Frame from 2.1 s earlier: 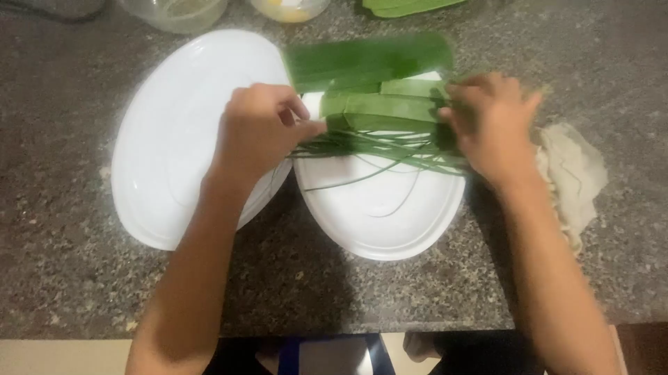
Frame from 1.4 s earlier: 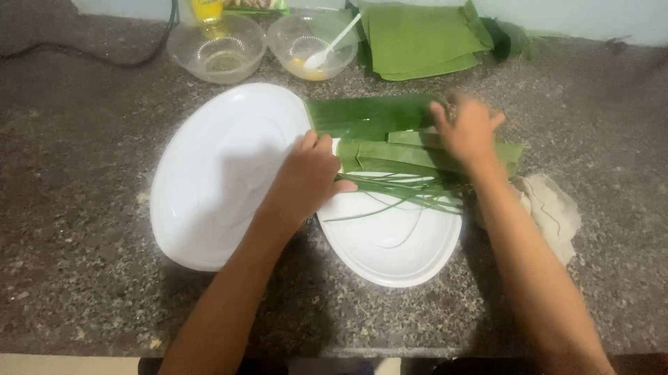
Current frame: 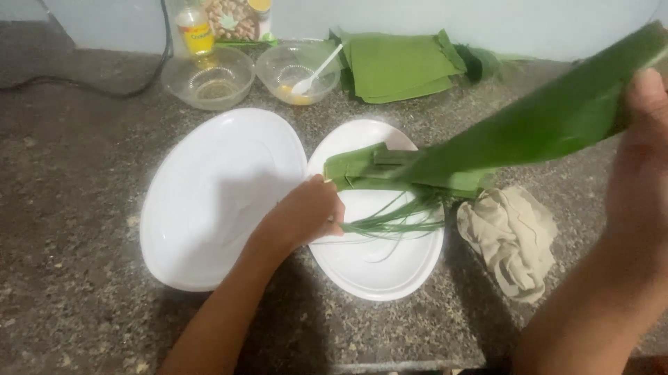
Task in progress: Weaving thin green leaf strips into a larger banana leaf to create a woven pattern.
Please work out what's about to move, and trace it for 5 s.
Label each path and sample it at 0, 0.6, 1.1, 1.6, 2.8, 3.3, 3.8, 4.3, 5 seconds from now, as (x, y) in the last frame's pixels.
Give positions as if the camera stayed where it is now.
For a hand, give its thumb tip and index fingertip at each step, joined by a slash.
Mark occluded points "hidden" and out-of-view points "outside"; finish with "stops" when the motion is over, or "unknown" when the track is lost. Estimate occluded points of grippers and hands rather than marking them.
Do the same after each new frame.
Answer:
dark green banana leaf piece: (543, 123) (478, 161) (438, 146) (414, 237) (345, 283) (338, 286) (342, 289) (344, 284) (348, 286)
left hand: (340, 234)/(337, 230) (376, 205)/(375, 160) (334, 152)/(330, 153) (372, 195)/(375, 196) (372, 197)/(374, 194) (377, 200)/(375, 198) (379, 203)/(378, 201) (381, 198)/(380, 197) (380, 201)/(382, 207)
right hand: (646, 73)/(623, 90) (557, 103)/(571, 77) (537, 144)/(545, 122) (406, 217)/(399, 201) (374, 238)/(373, 245) (385, 207)/(376, 210) (387, 211)/(381, 213) (387, 206)/(382, 213) (393, 207)/(396, 227)

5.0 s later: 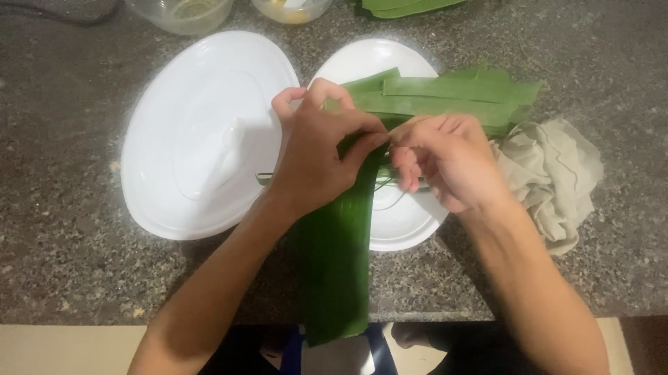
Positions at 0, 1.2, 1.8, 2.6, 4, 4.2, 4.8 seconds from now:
dark green banana leaf piece: (338, 234) (341, 238) (337, 227) (344, 228) (332, 241) (333, 240) (306, 179)
left hand: (380, 135)/(382, 142) (377, 135)/(375, 146) (373, 122)/(377, 132) (379, 123)/(383, 131) (375, 137)/(367, 148) (376, 135)/(371, 149) (274, 53)/(275, 76)
right hand: (396, 143)/(398, 165) (393, 139)/(388, 150) (394, 129)/(384, 152) (393, 131)/(385, 152) (383, 152)/(387, 181) (392, 167)/(383, 175) (365, 200)/(380, 215)

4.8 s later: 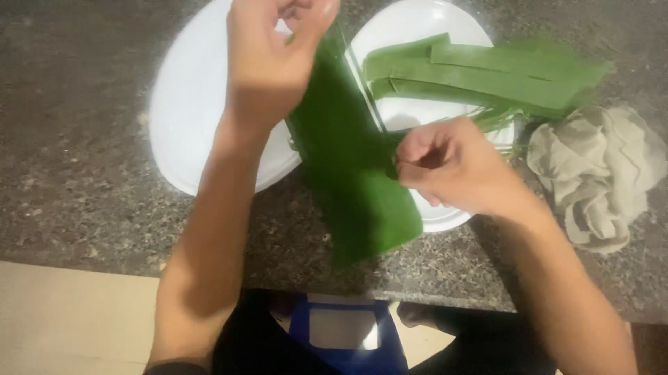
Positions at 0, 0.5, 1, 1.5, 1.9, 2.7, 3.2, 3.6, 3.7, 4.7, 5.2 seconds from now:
dark green banana leaf piece: (347, 146) (331, 123) (300, 130) (370, 204) (374, 214) (388, 209) (387, 212) (388, 212) (388, 212) (379, 211) (387, 211)
thin green leaf strip: (365, 92) (339, 74) (390, 130) hidden hidden hidden hidden hidden hidden hidden hidden
left hand: outside/(326, 23) outside/(272, 10) (261, 5)/(260, 24) (390, 75)/(393, 98) (419, 93)/(418, 122) (417, 88)/(438, 72) (417, 90)/(442, 76) (420, 92)/(443, 76) (420, 92)/(439, 77) (435, 104)/(430, 111) (434, 99)/(431, 109)
right hand: (403, 175)/(420, 192) (431, 179)/(430, 188) (481, 161)/(468, 163) (421, 115)/(409, 133) (424, 110)/(417, 120) (442, 108)/(432, 112) (440, 109)/(430, 114) (445, 112)/(433, 110) (447, 111)/(432, 110) (445, 117)/(434, 113) (447, 114)/(432, 116)

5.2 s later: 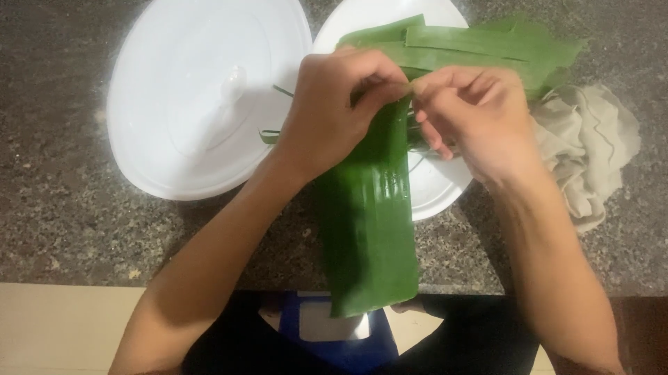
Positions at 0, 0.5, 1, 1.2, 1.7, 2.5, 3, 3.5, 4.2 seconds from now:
dark green banana leaf piece: (367, 203) (379, 201) (385, 200) (386, 200) (383, 193) (380, 206) (373, 190) (346, 145) (308, 125)
thin green leaf strip: hidden hidden hidden hidden hidden hidden (386, 99) (353, 83) (327, 76)
left hand: (410, 83)/(407, 94) (409, 82)/(408, 93) (408, 82)/(406, 92) (408, 79)/(405, 89) (396, 68)/(394, 80) (407, 93)/(400, 100) (389, 65)/(385, 78) (311, 2)/outside outside
right hand: (424, 99)/(409, 101) (424, 100)/(412, 108) (415, 91)/(408, 106) (415, 90)/(406, 110) (408, 93)/(406, 118) (394, 114)/(402, 134) (394, 132)/(405, 145) (393, 148)/(412, 161) (434, 161)/(453, 173)

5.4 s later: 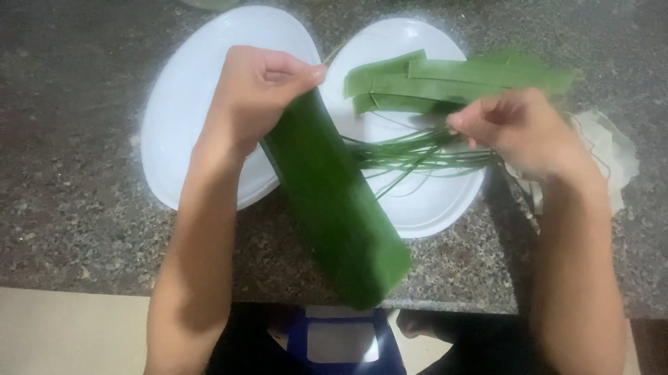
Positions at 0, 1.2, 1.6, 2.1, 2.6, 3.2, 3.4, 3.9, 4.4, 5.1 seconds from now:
dark green banana leaf piece: (329, 193) (385, 215) (385, 222) (381, 224) (384, 222) (385, 221) (385, 218) (388, 222) (379, 209) (308, 160)
thin green leaf strip: hidden hidden hidden hidden hidden hidden hidden hidden (395, 124) (325, 110)
left hand: (324, 72)/(323, 85) (397, 111)/(402, 115) (400, 120)/(402, 131) (408, 126)/(405, 135) (412, 128)/(407, 136) (406, 118)/(405, 124) (403, 113)/(405, 118) (407, 112)/(406, 119) (395, 96)/(393, 108) (250, 29)/(263, 29)
right hand: (453, 120)/(459, 141) (406, 129)/(405, 122) (421, 125)/(411, 128) (420, 125)/(413, 128) (422, 122)/(412, 129) (418, 128)/(408, 140) (418, 133)/(416, 157) (412, 133)/(409, 149) (409, 161)/(408, 165) (410, 195)/(412, 202)

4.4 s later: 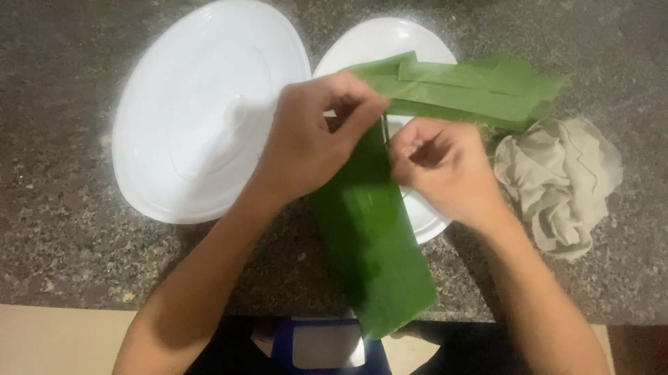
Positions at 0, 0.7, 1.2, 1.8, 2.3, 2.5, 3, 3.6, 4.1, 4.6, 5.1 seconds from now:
dark green banana leaf piece: (367, 219) (293, 166) (285, 161) (276, 184) (256, 206) (283, 216) (366, 232) (371, 234) (372, 231) (366, 229) (365, 230)
thin green leaf strip: (385, 129) (311, 112) (319, 114) (329, 134) (382, 156) hidden hidden hidden hidden hidden hidden
left hand: (386, 101)/(383, 113) (230, 24)/(245, 24) (226, 31)/(219, 53) (235, 36)/(243, 58) (260, 70)/(257, 79) (296, 83)/(300, 92) (396, 119)/(399, 129) (394, 124)/(399, 128) (402, 129)/(406, 133) (397, 122)/(400, 129) (397, 125)/(396, 135)
right hand: (399, 169)/(398, 173) (399, 202)/(401, 211) (418, 207)/(419, 215) (452, 177)/(443, 188) (475, 174)/(464, 176) (468, 138)/(462, 127) (402, 139)/(396, 151) (413, 134)/(402, 139) (418, 128)/(409, 138) (412, 128)/(403, 144) (414, 128)/(406, 146)

